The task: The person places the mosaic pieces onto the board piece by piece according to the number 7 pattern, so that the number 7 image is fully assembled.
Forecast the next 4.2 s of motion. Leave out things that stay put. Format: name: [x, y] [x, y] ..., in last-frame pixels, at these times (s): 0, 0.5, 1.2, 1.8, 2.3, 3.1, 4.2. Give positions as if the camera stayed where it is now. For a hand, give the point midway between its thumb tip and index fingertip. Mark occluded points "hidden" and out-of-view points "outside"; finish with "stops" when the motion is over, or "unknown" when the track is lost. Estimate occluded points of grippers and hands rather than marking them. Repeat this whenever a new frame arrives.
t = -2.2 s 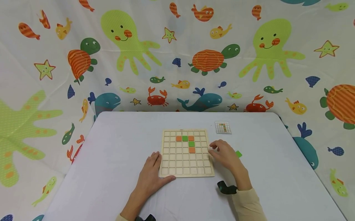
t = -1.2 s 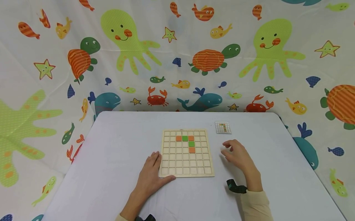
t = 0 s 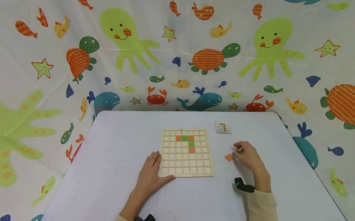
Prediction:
green square mosaic tile: [239, 152] [238, 153] [238, 153] [238, 153] [238, 151] [237, 148] [225, 143]
right hand: [231, 151] [234, 153] [235, 154] [234, 154] [235, 153] [234, 150] [223, 144]

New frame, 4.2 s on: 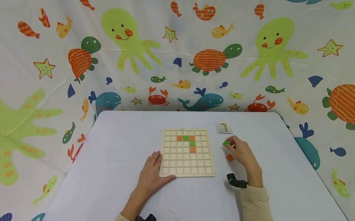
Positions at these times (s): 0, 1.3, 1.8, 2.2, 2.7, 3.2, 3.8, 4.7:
green square mosaic tile: [226, 143] [211, 145] [206, 147] [202, 149] [198, 151] [195, 154] [193, 156] [193, 156]
right hand: [224, 144] [209, 146] [204, 149] [200, 150] [196, 153] [192, 155] stops

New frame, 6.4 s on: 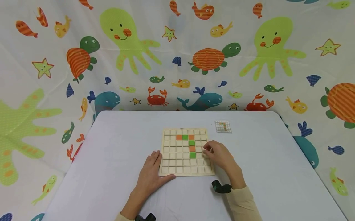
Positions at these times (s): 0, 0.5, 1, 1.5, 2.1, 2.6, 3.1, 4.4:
right hand: [201, 152] [206, 152] [213, 151] [219, 151] [223, 154] [225, 156] [225, 156] [222, 151]

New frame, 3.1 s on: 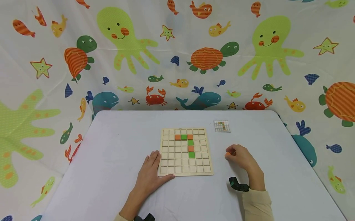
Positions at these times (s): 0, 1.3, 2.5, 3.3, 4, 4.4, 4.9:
orange square mosaic tile: [228, 155] [224, 150] [214, 151] [206, 153] [198, 156] [194, 159] [192, 161]
right hand: [224, 155] [220, 151] [212, 151] [203, 154] [195, 158] [191, 160] [190, 162]

